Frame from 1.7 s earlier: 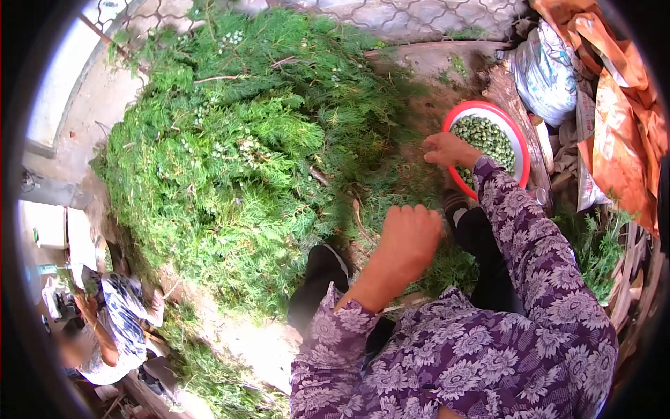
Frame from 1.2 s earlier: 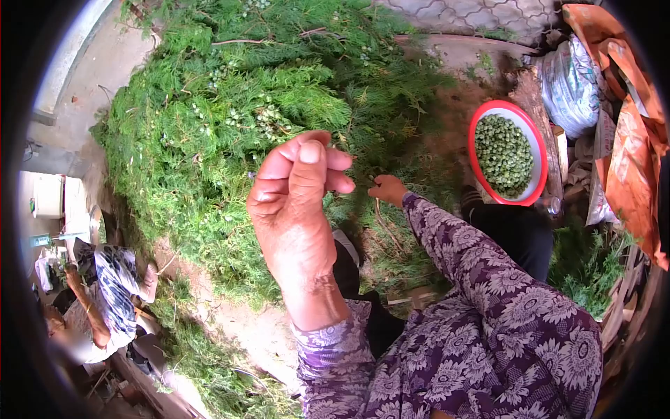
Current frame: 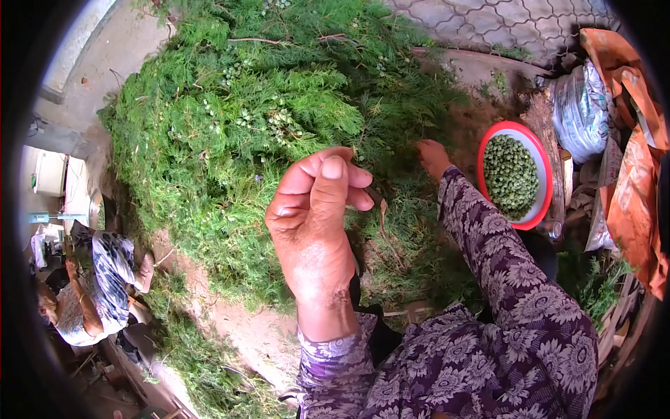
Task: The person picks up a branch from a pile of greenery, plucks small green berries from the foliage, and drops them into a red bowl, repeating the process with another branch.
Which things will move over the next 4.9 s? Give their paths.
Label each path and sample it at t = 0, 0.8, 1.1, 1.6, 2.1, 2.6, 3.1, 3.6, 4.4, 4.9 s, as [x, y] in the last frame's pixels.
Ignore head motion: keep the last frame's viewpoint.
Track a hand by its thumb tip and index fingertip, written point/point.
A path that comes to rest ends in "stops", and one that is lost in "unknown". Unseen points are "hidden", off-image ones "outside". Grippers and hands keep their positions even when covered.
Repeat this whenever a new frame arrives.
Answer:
forked cypress branch: [403, 157] [449, 185] [495, 194] [512, 169] [478, 133] [462, 121] [488, 117] [527, 118] [521, 130] [512, 107]
left hand: [334, 158]/[348, 152] [408, 151]/[416, 150] [504, 231]/[495, 193] [503, 182]/[500, 180] [417, 112]/[425, 111] [409, 115]/[427, 110] [444, 126]/[449, 127] [476, 129]/[478, 145] [501, 150]/[498, 150] [470, 128]/[470, 125]
right hand: [418, 143]/[421, 143] [484, 163]/[484, 171] [519, 154]/[509, 162] [547, 139]/[531, 132] [558, 149]/[546, 145] [547, 170]/[529, 170] [579, 146]/[567, 136] [566, 150]/[557, 135] [551, 146]/[546, 147] [577, 143]/[570, 140]

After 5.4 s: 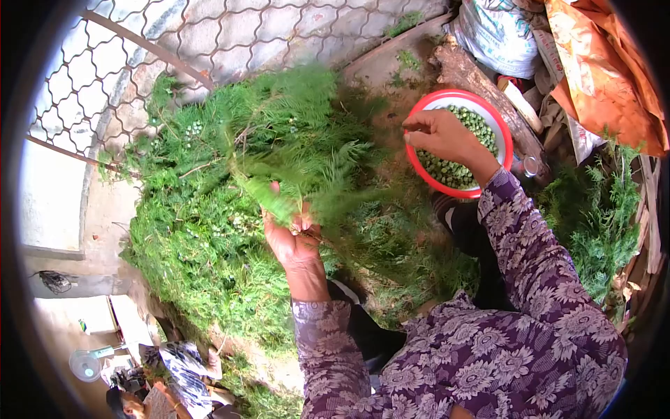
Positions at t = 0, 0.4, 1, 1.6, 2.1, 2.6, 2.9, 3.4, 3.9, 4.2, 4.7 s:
forked cypress branch: [293, 178] [280, 220] [318, 203] [624, 192] [602, 201] stops
left hand: [258, 202]/[271, 190] [257, 202]/[274, 182] [310, 189]/[339, 179] [300, 203]/[319, 200] [335, 221]/[351, 219] [337, 222]/[353, 220] [336, 229]/[351, 227] [315, 192]/[318, 191] [335, 155]/[322, 138] [341, 154]/[327, 137] [346, 153]/[328, 140]
right hand: [410, 140]/[408, 129] [381, 174]/[378, 175] [365, 243]/[359, 236] [633, 228]/[639, 222] [562, 216]/[558, 216] [539, 236]/[536, 234] [529, 244]/[527, 243] [516, 186]/[515, 187] [431, 96]/[436, 96] [417, 77]/[422, 74] [407, 76]/[416, 64]

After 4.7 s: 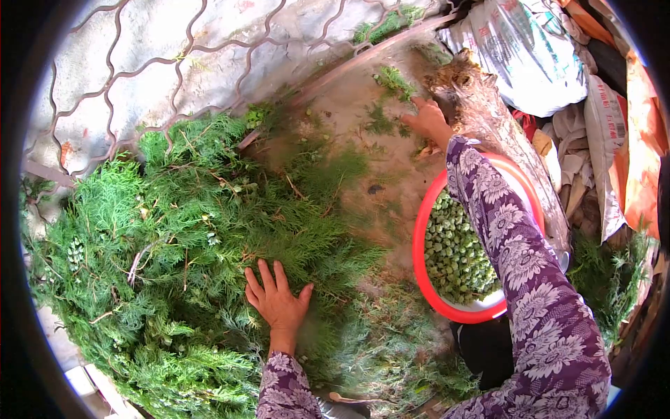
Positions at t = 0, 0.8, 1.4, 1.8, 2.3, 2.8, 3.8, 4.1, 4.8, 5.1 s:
bushy cypress branch with berries: [319, 251] [319, 251] [319, 251] [319, 251] [319, 251] [319, 251] [300, 248] [308, 270] [313, 344] outside
small green cypress sprig: [394, 82] [362, 132] [356, 166] hidden hidden hidden hidden hidden hidden hidden
right hand: [402, 119]/[414, 96] [367, 138]/[373, 131] [303, 181]/[305, 166] [378, 308]/[384, 296] [353, 237]/[357, 213] [372, 172]/[388, 149] [345, 238]/[355, 212] [345, 300]/[345, 281] outside outside

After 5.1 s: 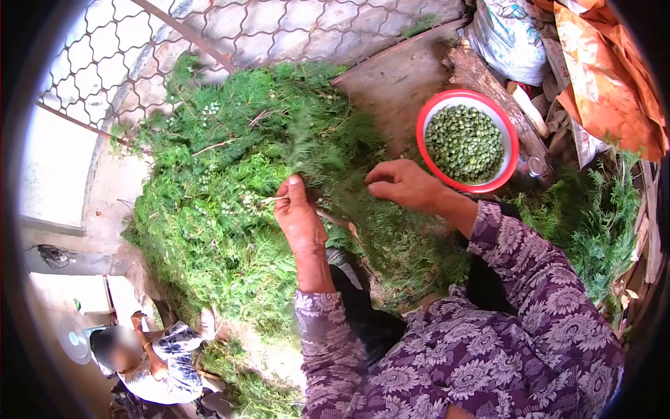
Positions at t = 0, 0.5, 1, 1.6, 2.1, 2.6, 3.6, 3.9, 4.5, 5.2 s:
bushy cypress branch with berries: [325, 178] [316, 185] [333, 178] [326, 194] [330, 192] [327, 194] [336, 191] stops
left hand: [293, 177]/[300, 177] [269, 176]/[290, 179] [296, 162]/[317, 173] [282, 175]/[303, 182] [293, 172]/[312, 173] [284, 178]/[302, 184] [307, 172]/[321, 173] [310, 171]/[326, 165] [314, 189]/[325, 168] [304, 169]/[324, 171]
right hand: [371, 193]/[369, 184] [372, 153]/[368, 148] [373, 179]/[375, 161] [387, 190]/[381, 180] [365, 209]/[373, 194] [393, 159]/[382, 158] [401, 208]/[399, 209] [403, 151]/[392, 159] [371, 180]/[372, 183] [372, 183]/[372, 192]

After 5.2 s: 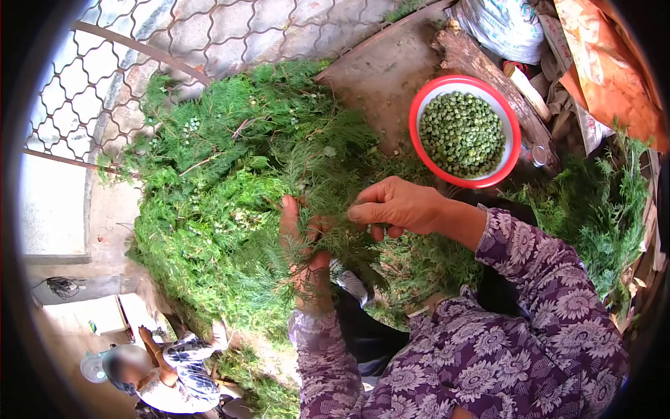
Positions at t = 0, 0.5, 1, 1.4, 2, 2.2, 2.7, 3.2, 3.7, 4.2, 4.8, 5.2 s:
bushy cypress branch with berries: [322, 212] [302, 219] [312, 216] [310, 218] [316, 209] [320, 212] [329, 214] [332, 219] [328, 217] [328, 212] [335, 214] [337, 217]
handful of green berries: hidden hidden hidden hidden [421, 148] [458, 96] hidden hidden hidden hidden hidden hidden
left hand: [280, 200]/[302, 199] [258, 204]/[279, 227] [269, 203]/[291, 221] [261, 206]/[283, 217] [270, 204]/[285, 209] [280, 199]/[297, 203] [302, 203]/[317, 193] [311, 204]/[333, 207] [292, 202]/[312, 222] [305, 200]/[323, 193] [324, 211]/[326, 198] [323, 201]/[330, 189]
right hand: [354, 215]/[356, 222] [370, 223]/[364, 225] [355, 244]/[350, 238] [359, 244]/[367, 246] [411, 136]/[401, 131] [456, 102]/[451, 88] [388, 170]/[385, 152] [387, 162]/[386, 162] [380, 178]/[373, 180] [367, 158]/[362, 154] [380, 147]/[376, 139] [377, 139]/[374, 134]

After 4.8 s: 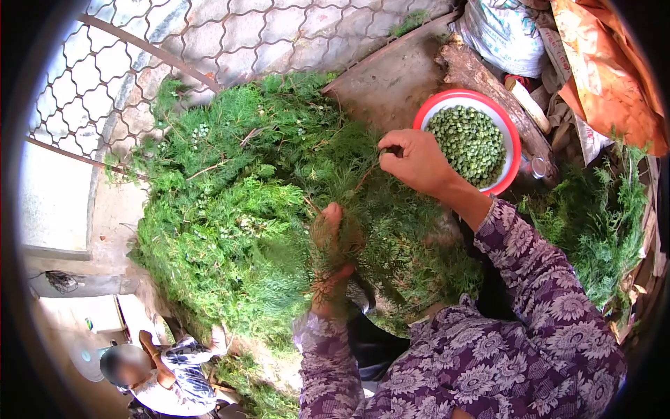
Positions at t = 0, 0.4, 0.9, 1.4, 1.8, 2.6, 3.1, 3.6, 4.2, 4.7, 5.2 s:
bushy cypress branch with berries: [340, 222] [341, 225] [343, 223] [347, 229] [335, 223] [332, 198] [494, 149] [582, 218] stops
left hand: [331, 217]/[333, 205] [330, 208]/[336, 197] [335, 200]/[343, 197] [346, 199]/[353, 205] [311, 217]/[317, 205] [357, 210]/[350, 196] [303, 208]/[325, 203] [276, 220]/[295, 214] [268, 226]/[288, 215] [266, 224]/[286, 215] [279, 223]/[297, 218]
right hand: [385, 158]/[381, 151] [382, 151]/[379, 146] [374, 179]/[366, 178] [358, 197]/[371, 199] [396, 141]/[393, 142] [373, 225]/[369, 207] [517, 135]/[511, 136] [590, 154]/[584, 153] [383, 206]/[386, 197] [389, 203]/[397, 200] [382, 206]/[389, 209]

